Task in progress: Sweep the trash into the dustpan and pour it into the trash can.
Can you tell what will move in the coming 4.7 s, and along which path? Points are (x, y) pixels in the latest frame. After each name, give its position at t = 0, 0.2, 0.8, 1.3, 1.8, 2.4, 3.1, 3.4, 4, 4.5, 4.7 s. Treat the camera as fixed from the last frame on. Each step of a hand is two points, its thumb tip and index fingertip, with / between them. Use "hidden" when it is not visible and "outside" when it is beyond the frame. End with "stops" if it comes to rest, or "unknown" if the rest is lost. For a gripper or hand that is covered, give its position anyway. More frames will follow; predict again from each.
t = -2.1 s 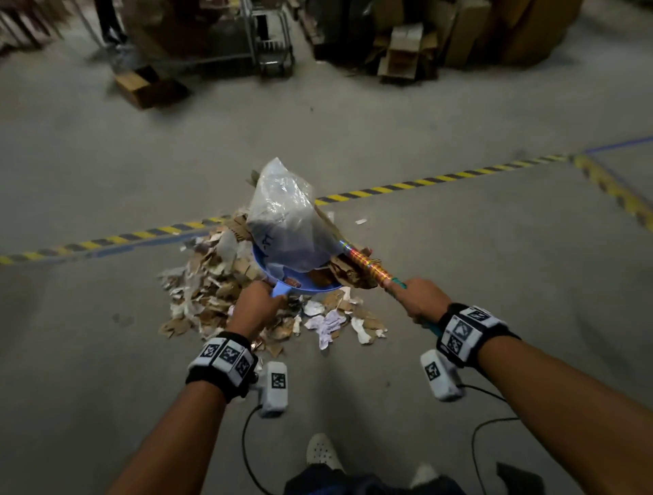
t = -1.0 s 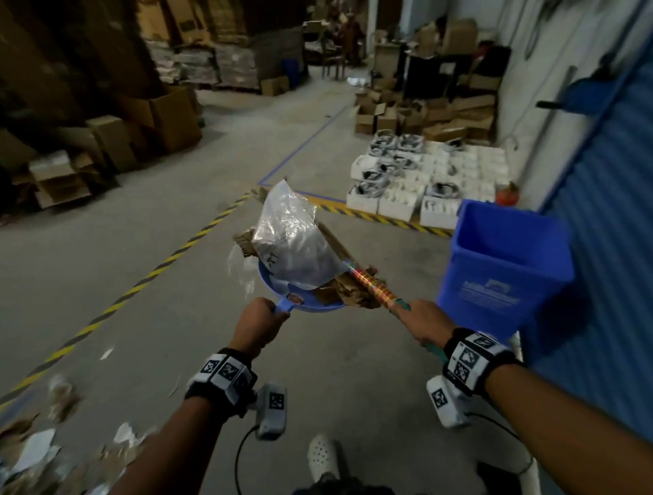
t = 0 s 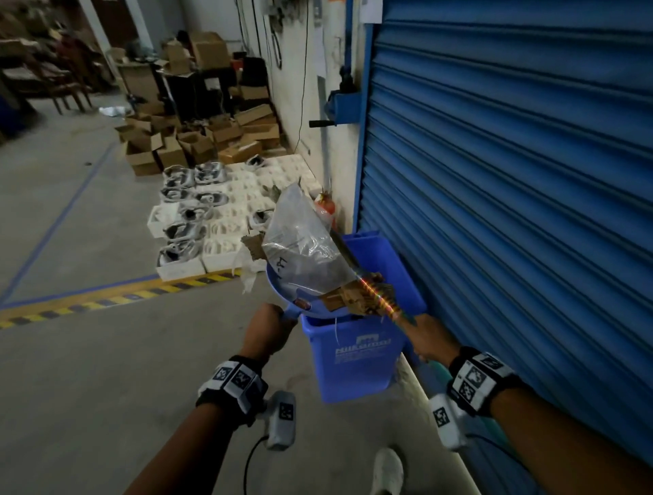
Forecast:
blue plastic dustpan: (308, 298) (325, 276) (351, 294) (347, 281) (313, 276) (328, 267) (335, 283) (338, 275) (362, 252) (349, 254) (353, 257)
grass broom with colorful handle: (369, 289) (375, 266) (387, 264) (397, 265) (377, 268) (397, 274) (412, 294) (419, 288) (440, 286) (447, 285) (437, 281)
clear plastic bag with cardboard scraps: (306, 248) (318, 243) (338, 276) (366, 308) stops
left hand: (297, 313)/(283, 332) (318, 285)/(307, 302) (343, 286)/(335, 292) (333, 281)/(328, 281) (296, 293)/(291, 299) (315, 281)/(313, 285) (323, 298)/(317, 307) (328, 288)/(320, 296) (365, 269)/(361, 271) (350, 270)/(344, 271) (351, 271)/(345, 272)
right hand: (395, 311)/(411, 338) (399, 286)/(413, 306) (417, 286)/(426, 299) (428, 296)/(440, 311) (409, 301)/(421, 317) (432, 305)/(445, 319) (449, 332)/(463, 352) (457, 326)/(469, 346) (484, 318)/(499, 338) (490, 319)/(505, 343) (482, 317)/(493, 342)

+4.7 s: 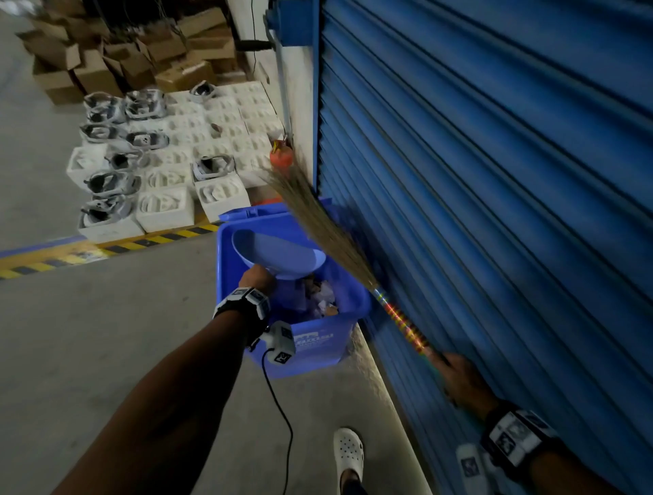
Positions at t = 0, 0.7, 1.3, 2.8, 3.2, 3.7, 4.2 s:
blue plastic dustpan: (278, 255) (244, 263) (188, 316) hidden hidden hidden hidden
grass broom with colorful handle: (379, 294) (371, 326) (349, 334) hidden hidden hidden outside
left hand: (272, 276)/(267, 273) (238, 286)/(237, 281) (176, 346)/(183, 332) unknown
right hand: (426, 350)/(435, 379) (418, 390)/(428, 426) (394, 391)/(409, 418) unknown

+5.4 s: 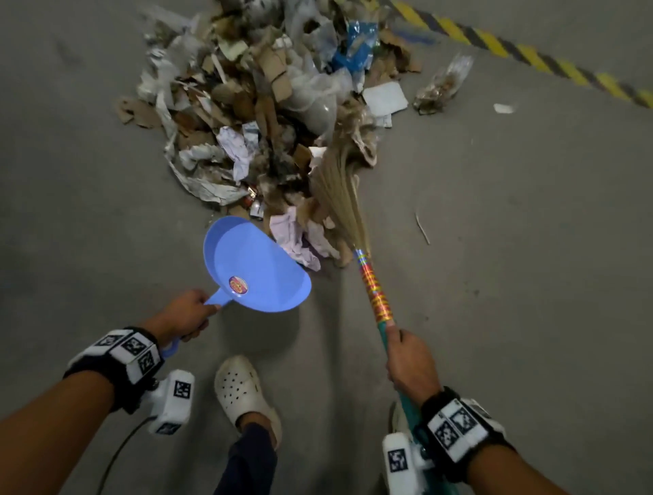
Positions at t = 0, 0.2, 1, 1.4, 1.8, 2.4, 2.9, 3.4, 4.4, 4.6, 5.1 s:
blue plastic dustpan: (254, 266) (220, 237) (188, 200) (262, 172) (281, 150) (234, 5) hidden hidden hidden hidden hidden
grass broom with colorful handle: (362, 257) (384, 216) (380, 135) (345, 159) (349, 147) (410, 17) hidden hidden hidden hidden hidden
bunch of crumpled paper and corrugated cardboard: (255, 155) (255, 155) (255, 155) (274, 142) (293, 127) outside hidden hidden hidden hidden hidden
left hand: (216, 303)/(209, 311) (179, 274)/(166, 284) (154, 214)/(145, 227) (243, 169)/(235, 180) (267, 151)/(262, 162) (203, 21)/(179, 41) unknown
right hand: (388, 320)/(389, 352) (418, 287)/(424, 322) (395, 171)/(401, 190) (357, 172)/(363, 191) (367, 164)/(371, 182) (490, 121)/(478, 178) unknown

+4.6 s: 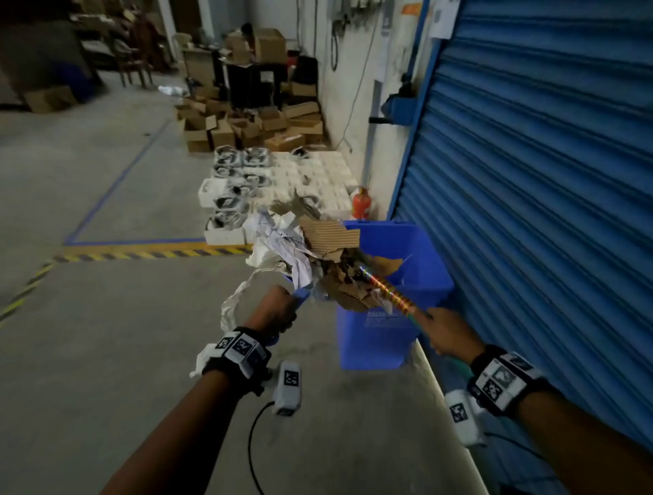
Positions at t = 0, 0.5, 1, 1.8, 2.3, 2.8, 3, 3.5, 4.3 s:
blue plastic dustpan: (312, 300) (380, 244) (390, 254) (428, 232) (409, 226) (330, 239) (318, 249) (295, 259) (286, 293)
grass broom with colorful handle: (368, 275) (435, 243) (429, 239) (445, 231) (444, 222) (385, 248) (396, 266) (383, 233) (344, 279)
bunch of crumpled paper and corrugated cardboard: (318, 262) (395, 223) (381, 241) (385, 276) stops
long twisted white strip: (242, 321) (336, 237) (354, 239) (402, 211) (376, 227) (345, 246) (345, 246) (345, 246) (322, 243)
right hand: (412, 308)/(424, 330) (465, 272)/(474, 292) (452, 262)/(458, 274) (469, 255)/(474, 267) (464, 253)/(468, 267) (415, 274)/(422, 287) (424, 285)/(432, 301) (408, 258)/(414, 278) (367, 299)/(375, 321)

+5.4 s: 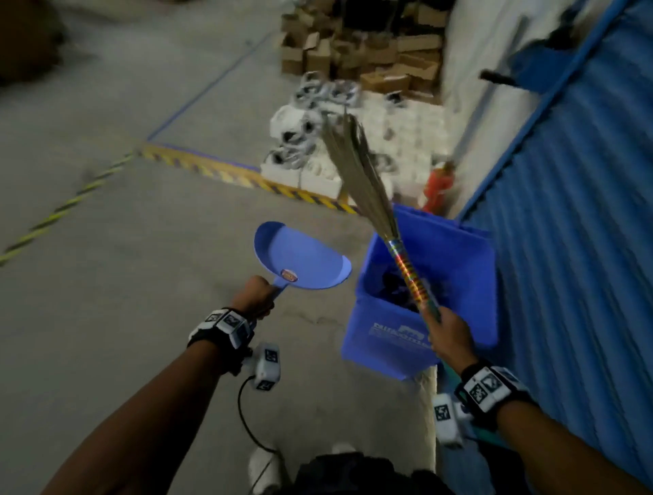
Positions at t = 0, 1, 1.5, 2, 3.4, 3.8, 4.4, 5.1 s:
blue plastic dustpan: (300, 257) outside outside outside outside outside outside outside
grass broom with colorful handle: (395, 246) outside outside (84, 457) outside outside outside outside
left hand: (291, 276)/(270, 302) outside unknown
right hand: (418, 303)/(420, 322) outside/(235, 475) outside/(118, 476) (89, 415)/(111, 393) outside outside outside outside

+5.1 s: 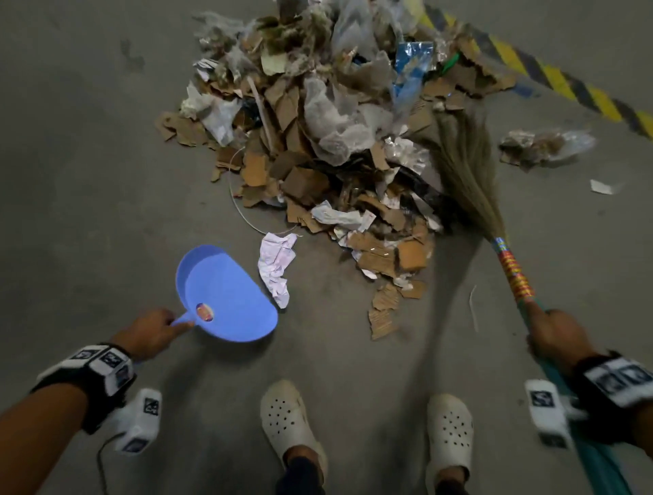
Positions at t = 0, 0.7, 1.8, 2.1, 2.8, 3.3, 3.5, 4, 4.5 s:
blue plastic dustpan: (225, 295) (298, 240) (335, 186) (369, 134) hidden hidden hidden hidden hidden
grass broom with colorful handle: (500, 246) (435, 246) (393, 182) (476, 135) hidden hidden hidden hidden hidden
bunch of cardboard scraps, paper and black wrapper: (337, 209) (332, 214) (344, 152) (382, 81) hidden hidden hidden hidden hidden
left hand: (192, 319)/(174, 337) (269, 266)/(260, 274) (324, 208)/(313, 219) (353, 186)/(336, 201) unknown
right hand: (521, 300)/(525, 340) (458, 301)/(462, 331) (433, 226)/(434, 257) (546, 216)/(534, 262) unknown

